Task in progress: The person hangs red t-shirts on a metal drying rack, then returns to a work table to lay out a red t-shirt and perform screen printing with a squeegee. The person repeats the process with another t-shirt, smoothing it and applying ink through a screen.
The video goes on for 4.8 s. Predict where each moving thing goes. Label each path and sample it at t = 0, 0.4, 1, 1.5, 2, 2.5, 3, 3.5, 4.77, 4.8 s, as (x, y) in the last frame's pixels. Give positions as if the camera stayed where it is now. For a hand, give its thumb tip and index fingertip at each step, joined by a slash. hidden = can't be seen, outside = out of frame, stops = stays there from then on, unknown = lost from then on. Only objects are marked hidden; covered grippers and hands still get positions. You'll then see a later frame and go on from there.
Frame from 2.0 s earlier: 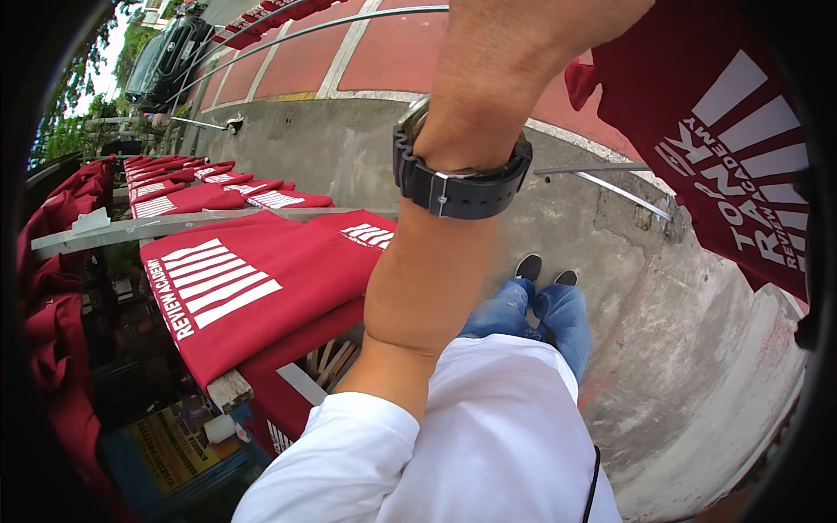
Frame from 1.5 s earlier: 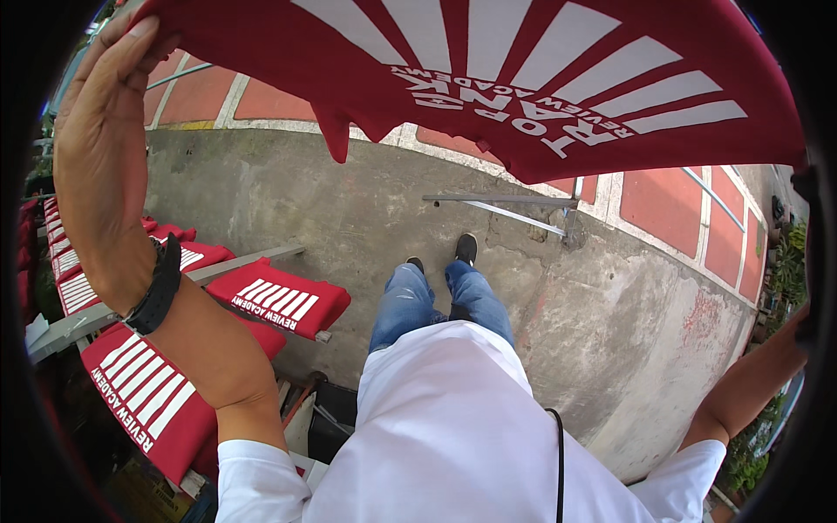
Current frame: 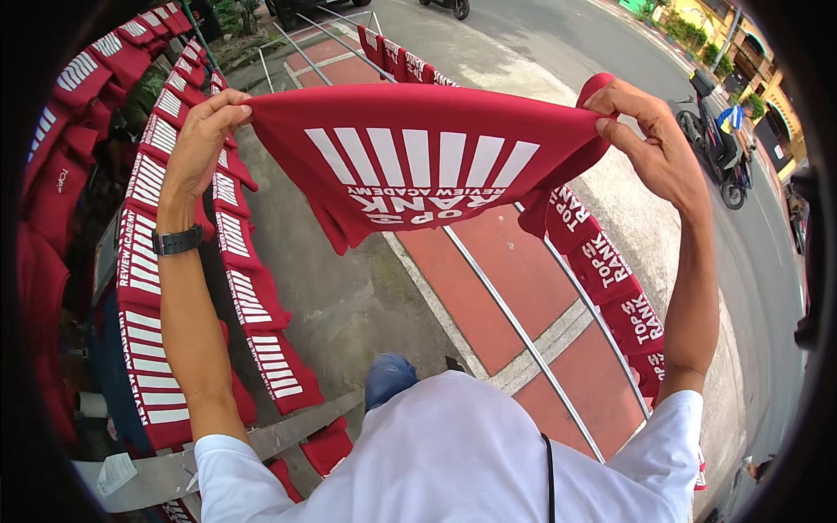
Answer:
red printed t-shirt: (418, 167) (308, 61) (278, 24) (269, 7) outside outside outside outside outside outside
left hand: (243, 108)/(251, 107) (223, 43)/(225, 43) (230, 8)/(233, 6) outside outside outside outside outside outside outside
right hand: (602, 125)/(601, 124) (360, 1)/(366, 0) outside outside outside outside outside outside outside outside

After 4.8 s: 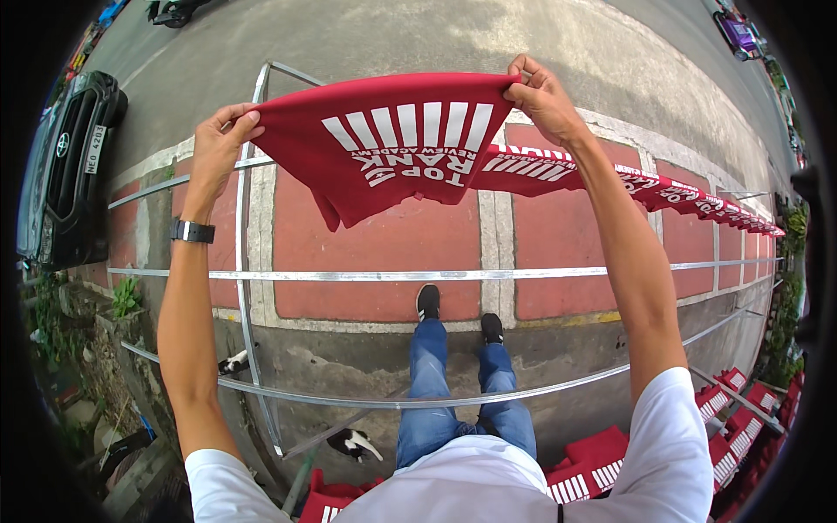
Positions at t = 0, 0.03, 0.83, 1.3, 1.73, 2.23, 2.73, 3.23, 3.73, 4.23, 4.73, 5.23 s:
red printed t-shirt: (403, 144) (403, 143) (401, 123) (415, 149) (415, 149) (415, 149) hidden hidden hidden hidden hidden hidden
left hand: (253, 112)/(257, 107) (257, 110)/(262, 105) (313, 63)/(313, 56) (388, 197)/(390, 184) (616, 410)/(618, 402) (696, 417)/(696, 407) (741, 374)/(741, 370) (747, 349)/(745, 342) (748, 334)/(743, 324) (764, 321)/(761, 314) (756, 300)/(753, 297) (755, 313)/(753, 310)
right hand: (504, 88)/(513, 80) (502, 87)/(510, 80) (484, 70)/(484, 53) (586, 178)/(598, 149) (632, 436)/(642, 432) (664, 450)/(666, 446) (657, 420)/(652, 420) (697, 385)/(688, 385) (739, 349)/(731, 347) (752, 331)/(745, 333) (759, 337)/(751, 337) (751, 350)/(746, 348)

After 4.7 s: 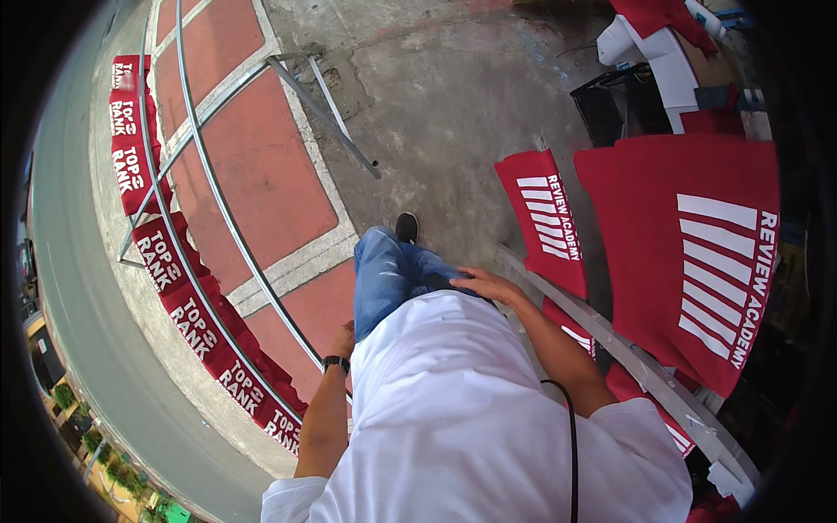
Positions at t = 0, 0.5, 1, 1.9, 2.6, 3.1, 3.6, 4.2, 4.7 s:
red printed t-shirt: (728, 174) (728, 174) (728, 174) (728, 174) (736, 162) (730, 163) (733, 158) (739, 160) (762, 173)
left hand: (358, 320)/(358, 321) (347, 137)/(344, 140) outside (663, 56)/(657, 58) (744, 217)/(746, 229) (740, 215)/(741, 226) (745, 223)/(741, 225) (755, 223)/(752, 222) (800, 237)/(797, 237)
right hand: (452, 282)/(458, 270) (495, 196)/(491, 216) (439, 152)/(435, 163) (557, 55)/(542, 57) (714, 107)/(706, 94) (703, 103)/(701, 100) (708, 105)/(706, 101) (718, 104)/(715, 104) (759, 169)/(756, 171)

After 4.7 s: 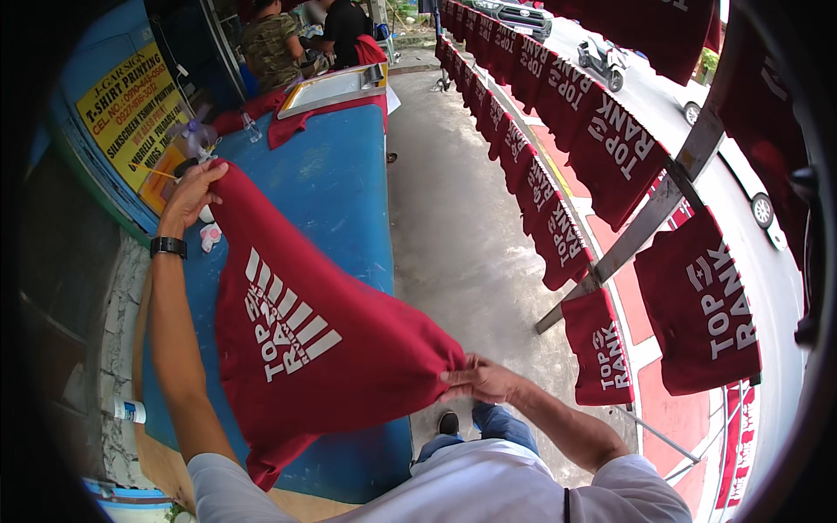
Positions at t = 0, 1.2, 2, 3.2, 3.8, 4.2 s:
red printed t-shirt: (307, 337) (401, 54) (421, 32) (404, 30) (396, 26) (398, 21)
left hand: (227, 163)/(233, 167) (329, 23)/(316, 20) (406, 24)/(404, 26) (396, 26)/(396, 27) (385, 25)/(382, 26) (386, 19)/(384, 18)
right hand: (444, 373)/(428, 366) (445, 8)/(443, 9) (430, 7)/(428, 8) (412, 15)/(412, 16) (414, 15)/(414, 16) (421, 11)/(421, 12)

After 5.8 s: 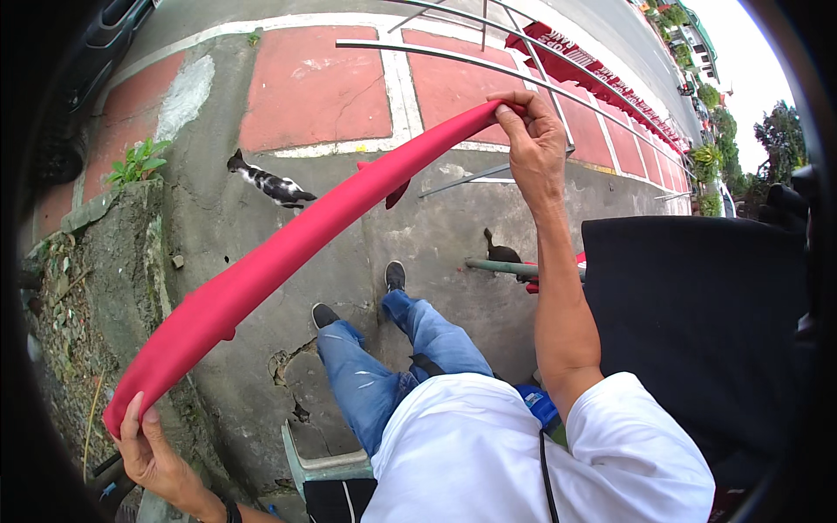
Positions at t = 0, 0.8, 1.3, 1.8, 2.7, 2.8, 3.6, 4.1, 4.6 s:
red printed t-shirt: (294, 242) outside outside outside outside outside outside outside (560, 7)
right hand: (498, 107)/(491, 98) (641, 16)/(640, 11) unknown

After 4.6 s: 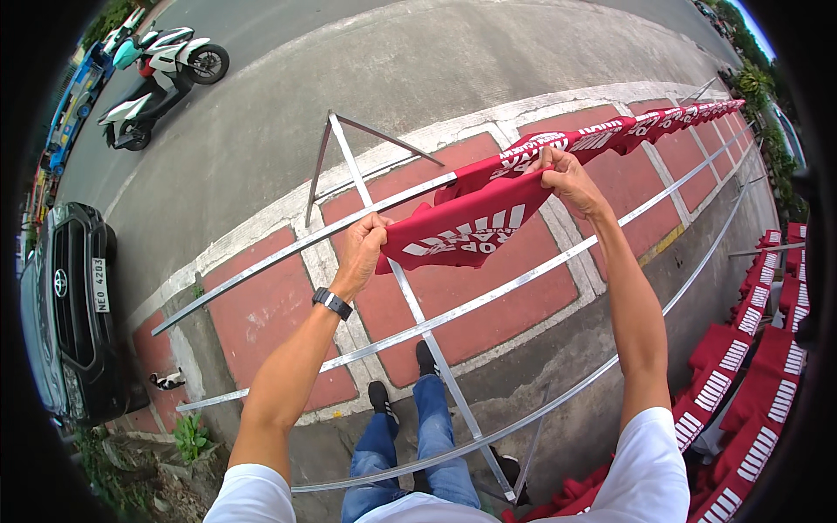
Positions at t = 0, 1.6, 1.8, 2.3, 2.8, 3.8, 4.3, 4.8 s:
red printed t-shirt: (464, 225) (426, 161) (424, 159) (423, 152) (419, 152) (431, 190) (429, 194) (451, 214)
left hand: (382, 235)/(380, 237) (344, 131)/(339, 131) (344, 126)/(346, 125) (340, 110)/(345, 106) (340, 110)/(342, 106) (377, 194)/(366, 196) (367, 189)/(358, 191) (375, 257)/(374, 237)
right hand: (542, 177)/(548, 171) (491, 84)/(490, 82) (487, 75)/(489, 71) (483, 69)/(483, 64) (474, 65)/(476, 58) (491, 129)/(493, 105) (533, 172)/(541, 143) (545, 485)/(557, 472)

